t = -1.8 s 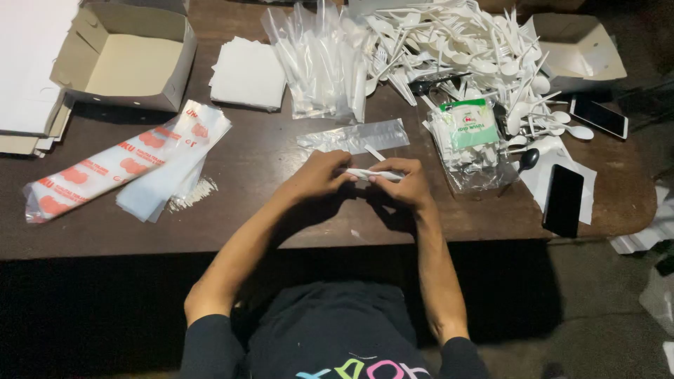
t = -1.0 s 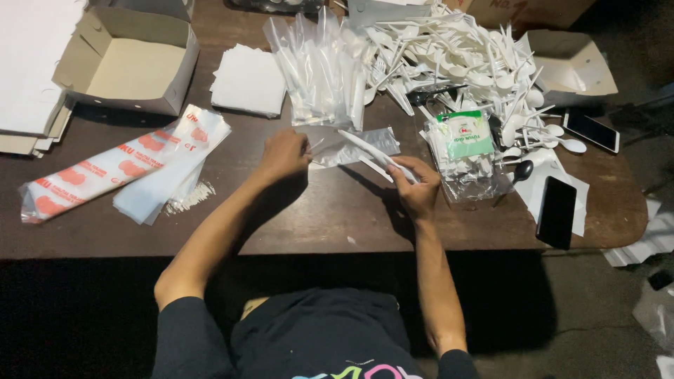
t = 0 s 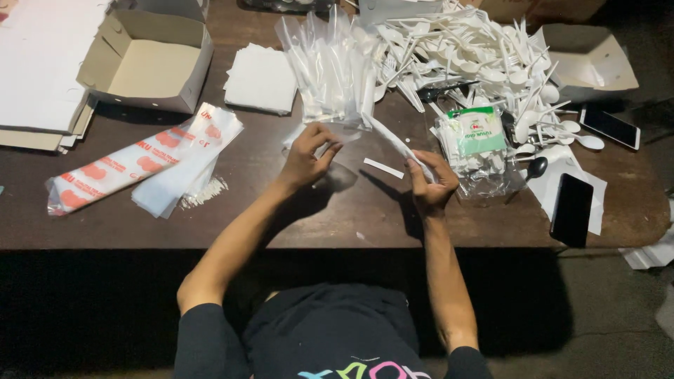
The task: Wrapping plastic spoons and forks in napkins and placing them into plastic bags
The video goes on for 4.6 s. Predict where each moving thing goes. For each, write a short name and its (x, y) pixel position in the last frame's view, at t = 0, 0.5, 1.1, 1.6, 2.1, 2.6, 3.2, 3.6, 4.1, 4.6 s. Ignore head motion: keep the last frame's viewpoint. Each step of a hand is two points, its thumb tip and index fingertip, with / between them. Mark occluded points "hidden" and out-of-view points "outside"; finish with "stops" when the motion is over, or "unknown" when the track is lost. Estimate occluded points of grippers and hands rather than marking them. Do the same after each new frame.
napkin-wrapped cutlery roll: (400, 146) (383, 160) (379, 163) (367, 173) (362, 173) (362, 171) (360, 172) (357, 169) (355, 156) (357, 153)
clear plastic bag: (316, 142) (302, 147) (304, 151) (306, 157) (322, 162) (322, 163) (325, 164) (329, 162) (350, 161) (354, 160)
left hand: (342, 144)/(339, 143) (331, 151)/(328, 127) (336, 163)/(340, 139) (344, 174)/(348, 167) (364, 177)/(371, 174) (360, 170)/(366, 165) (363, 175)/(373, 163) (355, 181)/(371, 151) (362, 167)/(362, 139) (355, 150)/(351, 147)
right hand: (407, 157)/(413, 156) (397, 167)/(401, 165) (395, 169)/(398, 166) (386, 178)/(385, 174) (372, 179)/(374, 170) (383, 179)/(385, 156) (378, 181)/(376, 167) (375, 177)/(375, 160) (371, 171)/(376, 164) (379, 156)/(377, 158)

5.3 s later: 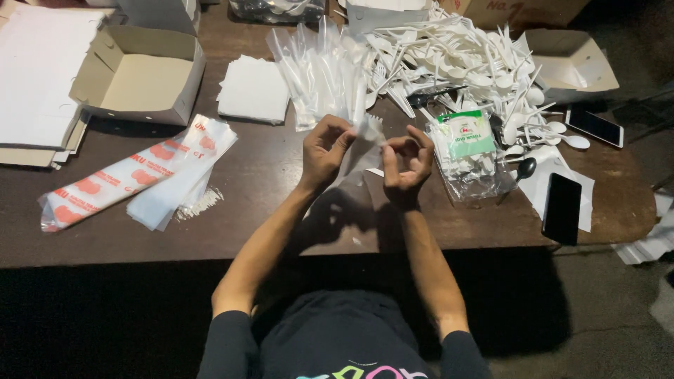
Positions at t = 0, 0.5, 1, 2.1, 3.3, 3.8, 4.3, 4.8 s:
napkin-wrapped cutlery roll: (356, 155) (356, 154) (351, 154) (352, 153) (362, 148) (375, 145) (360, 142) (345, 142)
clear plastic bag: (356, 158) (356, 158) (351, 159) (353, 157) (362, 153) (377, 147) (360, 144) (348, 142)
left hand: (354, 130)/(351, 129) (354, 132)/(352, 131) (353, 136)/(351, 135) (349, 133)/(347, 132) (358, 127)/(352, 108) (363, 127)/(367, 119) (354, 122)/(352, 107) (321, 151)/(325, 140)
right hand: (386, 145)/(410, 127) (379, 144)/(387, 136) (369, 149)/(371, 149) (377, 140)/(385, 118) (387, 127)/(393, 117) (399, 118)/(404, 114) (374, 127)/(377, 128) (377, 140)/(374, 125)

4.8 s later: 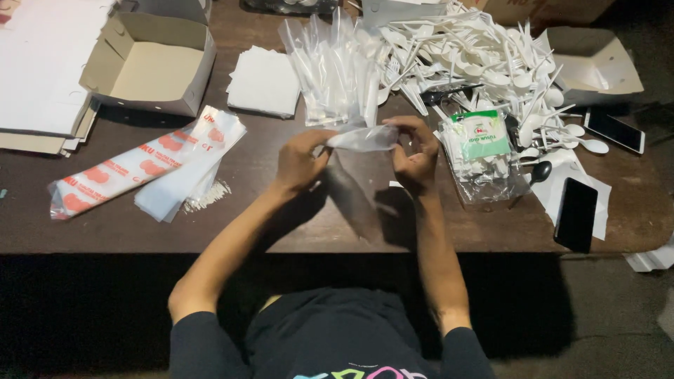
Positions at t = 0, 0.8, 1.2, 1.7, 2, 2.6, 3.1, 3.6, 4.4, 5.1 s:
napkin-wrapped cutlery roll: (358, 140) (325, 166) (324, 166) (318, 164) (319, 166) (317, 164) (316, 167) (315, 167) (318, 168) (364, 146)
clear plastic bag: (361, 140) (327, 166) (328, 165) (325, 165) (326, 165) (326, 165) (326, 166) (325, 166) (328, 167) (370, 137)
paper-wrapped toothpick: (396, 184) (401, 174) (403, 170) (408, 182) (388, 178) (371, 174) (370, 179) (372, 180) (368, 177) hidden
left hand: (333, 148)/(338, 137) (323, 169)/(323, 165) (324, 169)/(323, 164) (361, 170)/(363, 166) (340, 165)/(354, 154) (334, 169)/(352, 154) (335, 168)/(352, 155) (337, 168)/(352, 155) (341, 172)/(357, 156) (361, 128)/(365, 123)
right hand: (391, 140)/(390, 124) (383, 178)/(375, 167) (396, 175)/(397, 163) (411, 188)/(414, 182) (393, 184)/(394, 177) (378, 178)/(389, 173) (388, 191)/(389, 184) (391, 193)/(396, 188) (384, 180)/(386, 176) (421, 107)/(426, 91)

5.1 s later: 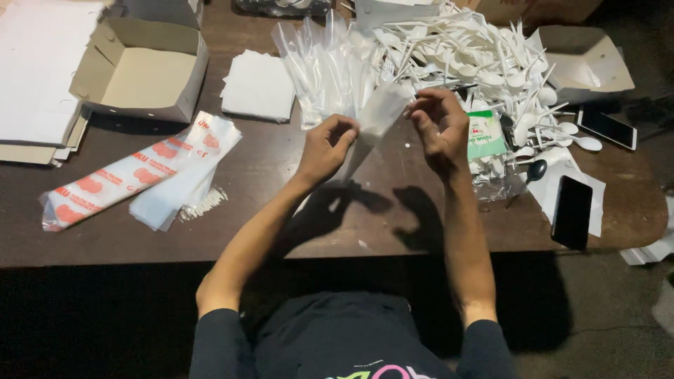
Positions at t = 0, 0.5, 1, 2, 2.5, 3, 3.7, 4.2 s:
napkin-wrapped cutlery roll: (358, 149) (365, 158) (367, 161) (367, 162) (365, 166) (365, 162) (365, 127) (355, 133)
clear plastic bag: (363, 140) (364, 147) (365, 150) (366, 154) (363, 157) (363, 153) (363, 130) (355, 133)
left hand: (354, 131)/(358, 126) (355, 134)/(358, 134) (362, 136)/(365, 133) (351, 131)/(359, 124) (350, 131)/(358, 126) (353, 124)/(358, 119) (358, 108)/(361, 102) (339, 131)/(331, 110)
right hand: (413, 110)/(418, 93) (386, 101)/(383, 111) (380, 121)/(383, 105) (371, 98)/(370, 106) (364, 106)/(368, 107) (369, 109)/(371, 100) (386, 103)/(389, 103) (371, 140)/(386, 122)

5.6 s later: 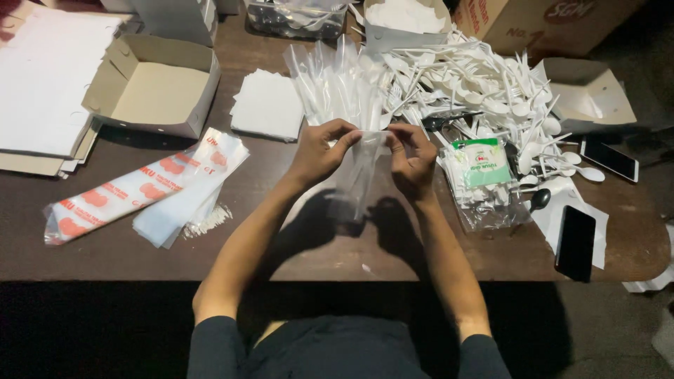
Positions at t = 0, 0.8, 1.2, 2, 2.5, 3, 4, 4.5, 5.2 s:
napkin-wrapped cutlery roll: (360, 174) (342, 111) hidden hidden hidden hidden hidden hidden hidden
clear plastic bag: (359, 174) (342, 111) (354, 84) hidden hidden hidden hidden hidden hidden
black plastic spoon: (535, 205) (535, 205) (535, 205) (535, 205) (535, 207) (535, 208) (350, 187) (360, 188) (360, 188)
left hand: (360, 133)/(361, 135) (327, 128)/(312, 114) (334, 155)/(328, 132) (339, 159)/(337, 139) (433, 169)/(437, 166) (487, 220)/(486, 213) (349, 194)/(346, 182) (478, 214)/(490, 200) (479, 242)/(493, 220)
right hand: (390, 132)/(390, 125) (350, 139)/(354, 111) (351, 75)/(366, 50) (372, 105)/(385, 94) (539, 177)/(542, 178) (530, 215)/(532, 218) (350, 207)/(353, 206) (512, 176)/(512, 176) (540, 167)/(548, 176)

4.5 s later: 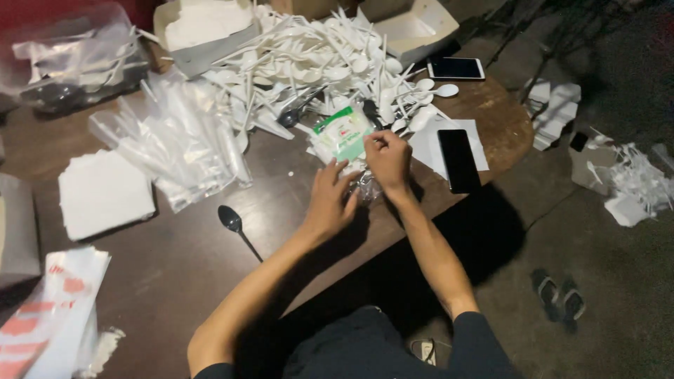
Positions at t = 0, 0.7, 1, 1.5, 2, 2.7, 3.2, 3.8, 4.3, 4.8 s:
black plastic spoon: (238, 231) (238, 231) (238, 231) (238, 231) (238, 231) (230, 232) (230, 230) (233, 239) (234, 246) (234, 246)
black plastic fork: hidden hidden hidden (406, 106) (270, 177) (228, 236) (230, 234) (235, 242) (238, 248) (238, 248)
left hand: (357, 192)/(359, 174) (376, 212)/(378, 185) (376, 210)/(378, 189) (377, 205)/(376, 188) (250, 174)/(246, 163) (220, 214)/(215, 207) (225, 218)/(216, 210) (145, 224)/(130, 209) (134, 205)/(133, 202) (109, 208)/(105, 201)
right hand: (368, 141)/(369, 140) (397, 113)/(409, 116) (400, 109)/(404, 114) (414, 91)/(418, 96) (272, 179)/(280, 175) (237, 242)/(234, 231) (235, 243)/(237, 232) (177, 226)/(182, 217) (148, 201)/(133, 191) (123, 189)/(117, 186)

